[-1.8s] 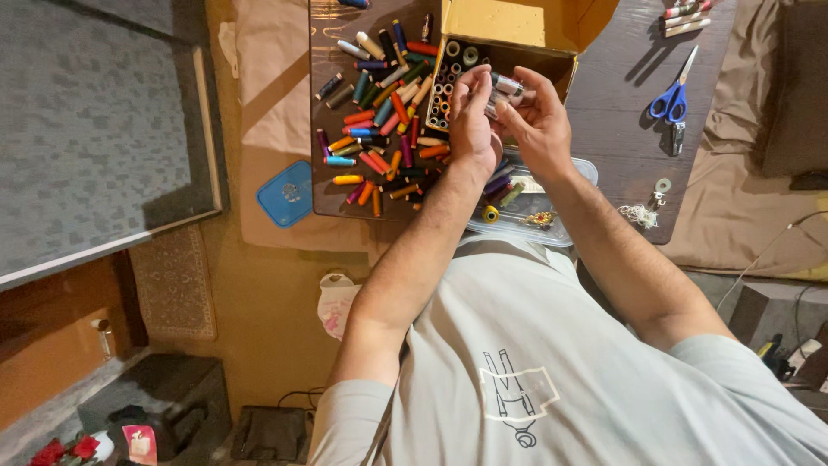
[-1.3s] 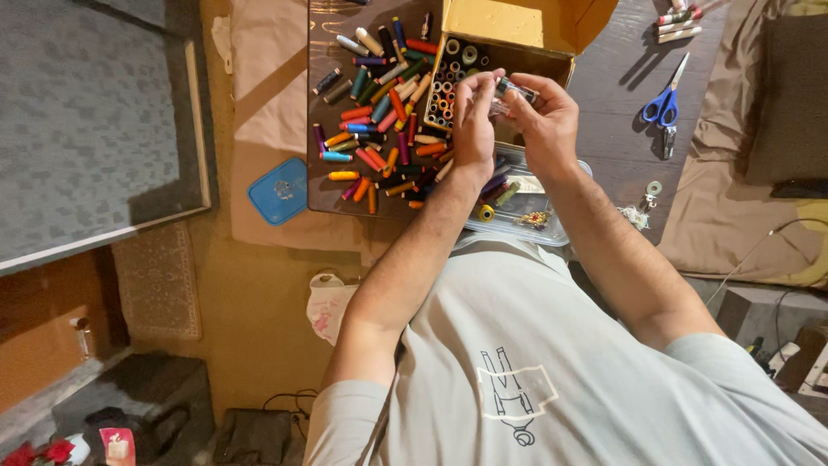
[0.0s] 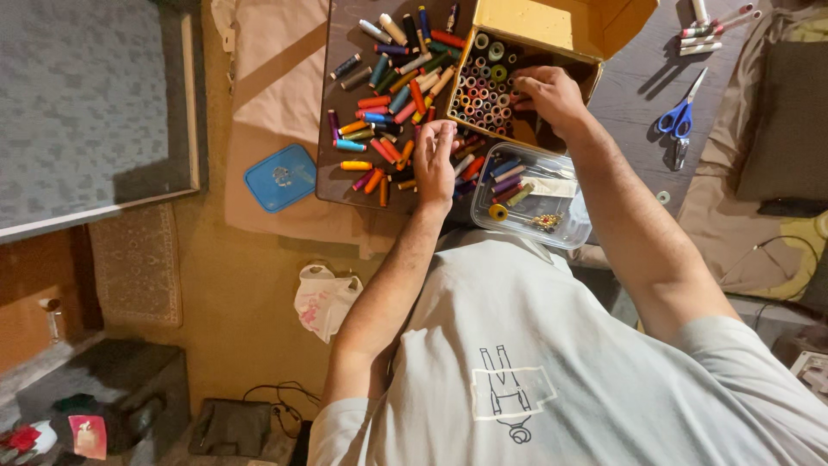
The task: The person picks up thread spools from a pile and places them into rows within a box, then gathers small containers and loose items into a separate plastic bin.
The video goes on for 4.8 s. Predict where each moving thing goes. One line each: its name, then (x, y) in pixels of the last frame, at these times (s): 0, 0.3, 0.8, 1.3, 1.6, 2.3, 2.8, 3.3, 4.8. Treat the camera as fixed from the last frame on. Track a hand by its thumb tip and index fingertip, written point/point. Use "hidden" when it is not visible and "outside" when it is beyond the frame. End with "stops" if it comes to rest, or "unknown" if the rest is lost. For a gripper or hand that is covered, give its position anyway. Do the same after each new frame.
left hand: (446, 128)/(452, 129) (446, 133)/(453, 133) (444, 133)/(453, 133) (446, 131)/(454, 132) (489, 117)/(484, 103) (509, 121)/(513, 92) (514, 119)/(511, 100) (514, 119)/(509, 103) (473, 111)/(468, 95)
right hand: (518, 77)/(514, 73) (512, 99)/(518, 73) (518, 83)/(516, 75) (515, 80)/(516, 77) (523, 83)/(516, 74) (521, 89)/(517, 79) (532, 90)/(542, 63) (526, 68)/(526, 65) (531, 66)/(525, 68)

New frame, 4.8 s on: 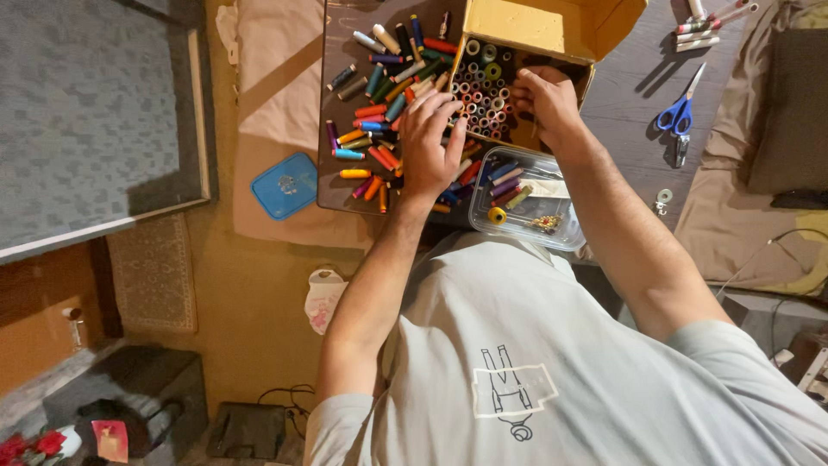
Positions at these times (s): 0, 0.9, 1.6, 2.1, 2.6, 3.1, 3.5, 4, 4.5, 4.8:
wide yellow thread spool: (497, 216) (497, 216) (497, 216) (497, 216) (497, 216) (497, 216) (497, 216) (520, 223) (523, 224) (557, 122)
beige thread spool: (461, 170) (461, 170) (461, 170) (456, 176) (451, 183) (445, 190) (402, 219) (397, 230) stops
left hand: (463, 119)/(458, 103) (447, 226)/(439, 212) (438, 236)/(433, 222) (448, 238)/(440, 219) (463, 239)/(456, 215) (430, 207)/(443, 194) (420, 204)/(422, 214) (413, 215)/(416, 222) (420, 215)/(422, 221) (420, 214)/(422, 221)
right hand: (524, 72)/(519, 74) (500, 189)/(494, 173) (491, 178)/(486, 163) (474, 178)/(465, 165) (465, 174)/(455, 159) (468, 190)/(464, 174) (513, 206)/(499, 196) (538, 219)/(518, 207) (530, 229)/(514, 216) (555, 140)/(558, 114)

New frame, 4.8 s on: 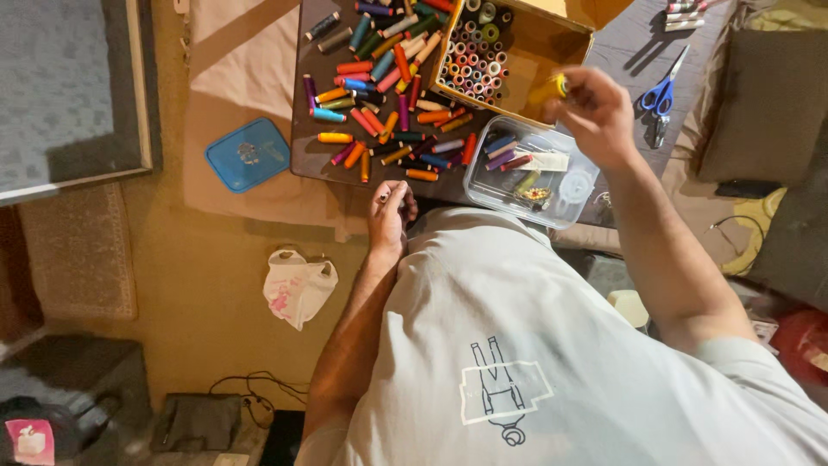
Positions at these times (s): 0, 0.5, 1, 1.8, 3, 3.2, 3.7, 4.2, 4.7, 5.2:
wide yellow thread spool: (554, 87) (514, 40) stops
beige thread spool: (383, 198) (380, 204) (375, 191) hidden (344, 169) (348, 170) (363, 169) (351, 172) (355, 199) (377, 198)
bunch of orange, red and purple thread spools: (354, 155) (354, 155) (354, 155) (356, 152) (344, 156) (349, 158) (361, 151) (354, 149) (358, 179) (383, 181)
left hand: (402, 184)/(404, 193) (397, 189)/(400, 195) (388, 178)/(393, 178) (373, 168)/(347, 138) (309, 149)/(336, 140) (318, 145)/(340, 143) (322, 139)/(348, 121) (333, 150)/(330, 124) (346, 177)/(339, 155) (370, 174)/(368, 155)
right hand: (549, 106)/(553, 80) (517, 58)/(529, 34) (498, 80)/(495, 62) (395, 159)/(390, 136) (378, 131)/(370, 111) (377, 120)/(365, 107) (382, 125)/(389, 103) (413, 177)/(396, 144) (416, 177)/(390, 145) (418, 155)/(408, 141)

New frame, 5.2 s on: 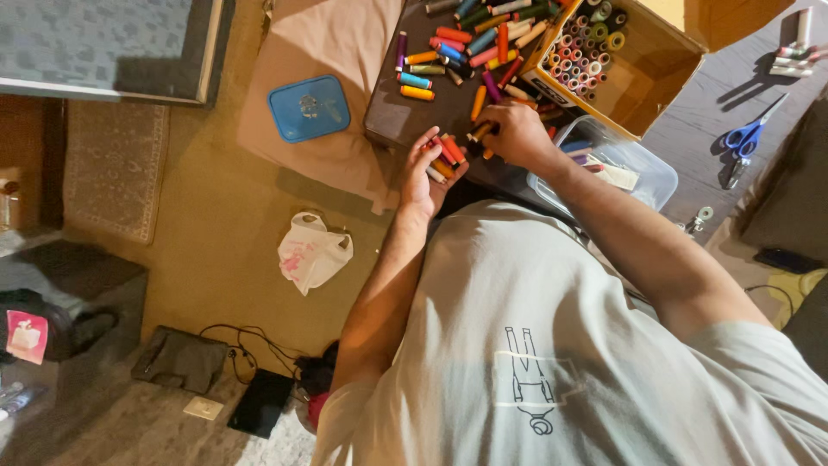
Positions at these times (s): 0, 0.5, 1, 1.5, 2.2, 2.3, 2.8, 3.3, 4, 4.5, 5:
beige thread spool: (436, 173) (461, 163) hidden hidden hidden hidden hidden hidden hidden hidden hidden
bunch of orange, red and purple thread spools: (446, 157) (479, 145) (551, 114) (605, 98) (643, 97) (645, 94) (685, 86) (640, 95) (607, 109) (604, 91) (610, 90)
bunch of dark and mustard thread spools: (480, 133) (519, 112) (603, 91) (682, 69) (759, 70) (759, 70) (793, 70) (719, 81) hidden hidden hidden
left hand: (436, 147)/(435, 129) (467, 135)/(470, 115) (544, 119)/(544, 84) (609, 97)/(610, 59) (649, 104)/(653, 72) (652, 98)/(647, 75) (657, 106)/(680, 74) (589, 106)/(630, 74) (580, 130)/(572, 111) (586, 125)/(577, 119) (579, 126)/(574, 125)
right hand: (487, 138)/(480, 122) (505, 125)/(502, 109) (580, 107)/(574, 92) (621, 112)/(620, 92) (662, 116)/(674, 66) (663, 115)/(660, 81) (679, 114)/(696, 76) (637, 116)/(666, 79) (616, 130)/(620, 104) (619, 139)/(612, 132) (618, 137)/(605, 134)

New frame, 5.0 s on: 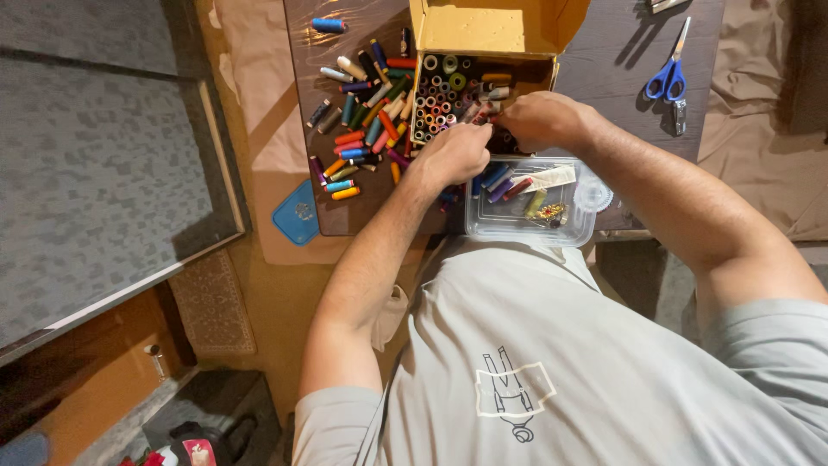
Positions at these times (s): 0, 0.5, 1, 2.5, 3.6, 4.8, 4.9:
bunch of orange, red and purple thread spools: (490, 105) (486, 106) (480, 106) (481, 119) (492, 136) stops
left hand: (477, 148)/(478, 146) (501, 175)/(481, 157) (500, 172)/(475, 161) (477, 171)/(483, 154) (446, 123)/(461, 106) (465, 101)/(468, 100) (466, 103)/(469, 104)
right hand: (526, 134)/(516, 135) (516, 137)/(501, 122) (506, 104)/(511, 81) (470, 81)/(467, 80) (472, 106)/(469, 94) (498, 111)/(486, 95) (500, 113)/(488, 96)

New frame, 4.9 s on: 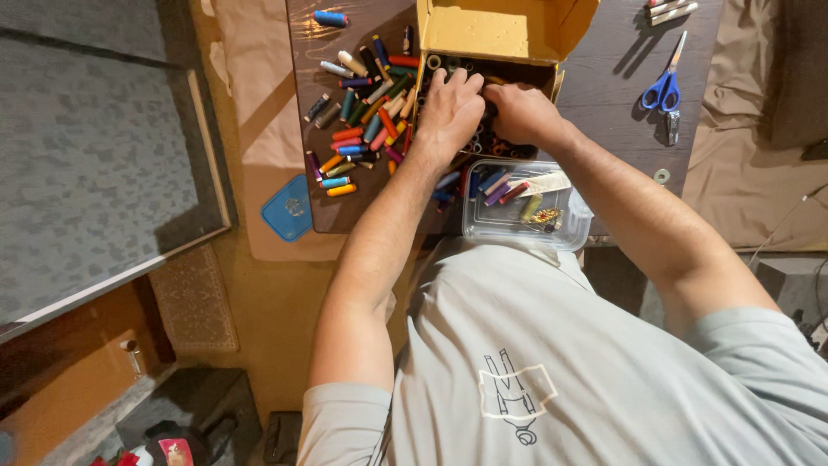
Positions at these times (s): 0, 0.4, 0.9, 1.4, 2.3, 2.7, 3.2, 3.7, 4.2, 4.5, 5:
left hand: (468, 106)/(470, 107) (464, 105)/(470, 108) (467, 105)/(471, 106) (473, 127)/(474, 120) (479, 128)/(482, 108) (476, 128)/(482, 113) (471, 129)/(483, 117) (473, 127)/(483, 117) (474, 127)/(475, 94) (470, 125)/(472, 86) (479, 125)/(470, 79)
right hand: (501, 117)/(490, 100) (490, 118)/(493, 92) (483, 119)/(478, 103) (507, 118)/(491, 106) (519, 123)/(497, 110) (515, 125)/(506, 117) (507, 133)/(505, 117) (516, 126)/(503, 106) (507, 92)/(501, 84) (487, 92)/(495, 79) (487, 101)/(486, 90)

